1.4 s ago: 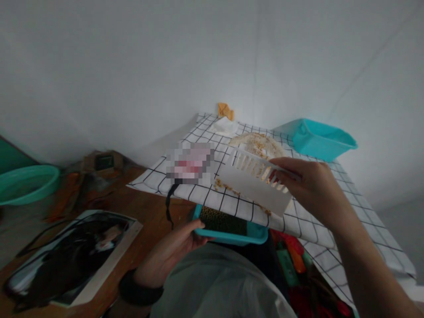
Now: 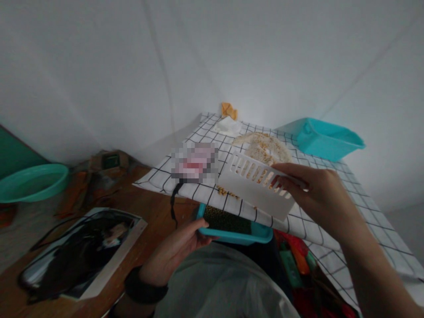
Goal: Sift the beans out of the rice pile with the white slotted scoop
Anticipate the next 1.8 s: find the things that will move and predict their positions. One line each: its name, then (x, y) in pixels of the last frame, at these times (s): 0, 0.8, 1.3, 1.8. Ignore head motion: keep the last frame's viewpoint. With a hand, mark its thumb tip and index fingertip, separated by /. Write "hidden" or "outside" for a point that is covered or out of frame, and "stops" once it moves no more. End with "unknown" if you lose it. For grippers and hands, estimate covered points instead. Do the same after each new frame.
white slotted scoop: (258, 185) (253, 191) (252, 194) (251, 200)
right hand: (284, 178)/(268, 171) (282, 182)/(265, 177) (284, 187)/(264, 181) (291, 194)/(268, 187)

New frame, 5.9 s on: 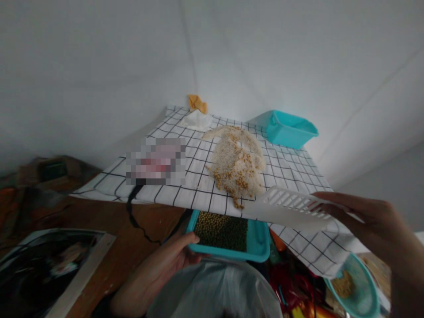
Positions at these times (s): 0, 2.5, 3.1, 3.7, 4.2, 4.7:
white slotted scoop: (290, 208) (283, 196) (283, 197) (283, 204) (279, 198) (272, 196)
right hand: (324, 207)/(309, 198) (317, 195)/(306, 186) (315, 196)/(303, 187) (314, 201)/(301, 193) (312, 197)/(299, 189) (304, 193)/(290, 185)

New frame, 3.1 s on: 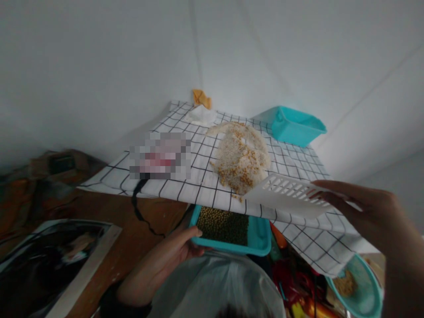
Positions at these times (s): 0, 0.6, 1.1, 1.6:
white slotted scoop: (288, 195) (288, 202) (284, 196) (277, 193)
right hand: (322, 195)/(309, 185) (321, 200)/(307, 191) (319, 195)/(305, 187) (310, 191)/(296, 183)

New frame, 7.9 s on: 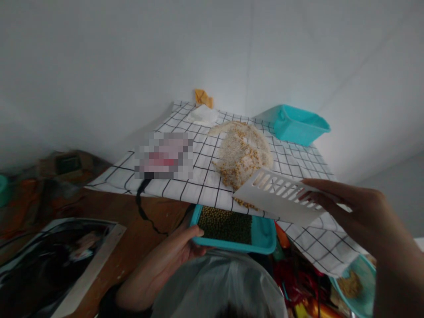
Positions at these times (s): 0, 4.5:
white slotted scoop: (280, 196) (316, 187)
left hand: (207, 233)/(203, 235) (216, 236)/(210, 232)
right hand: (314, 193)/(299, 187) (346, 186)/(338, 178)

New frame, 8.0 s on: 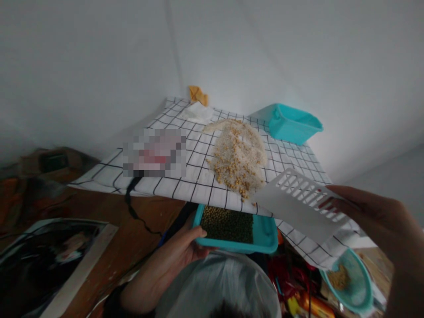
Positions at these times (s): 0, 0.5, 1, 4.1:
white slotted scoop: (300, 205) (296, 204) (292, 204) (264, 195)

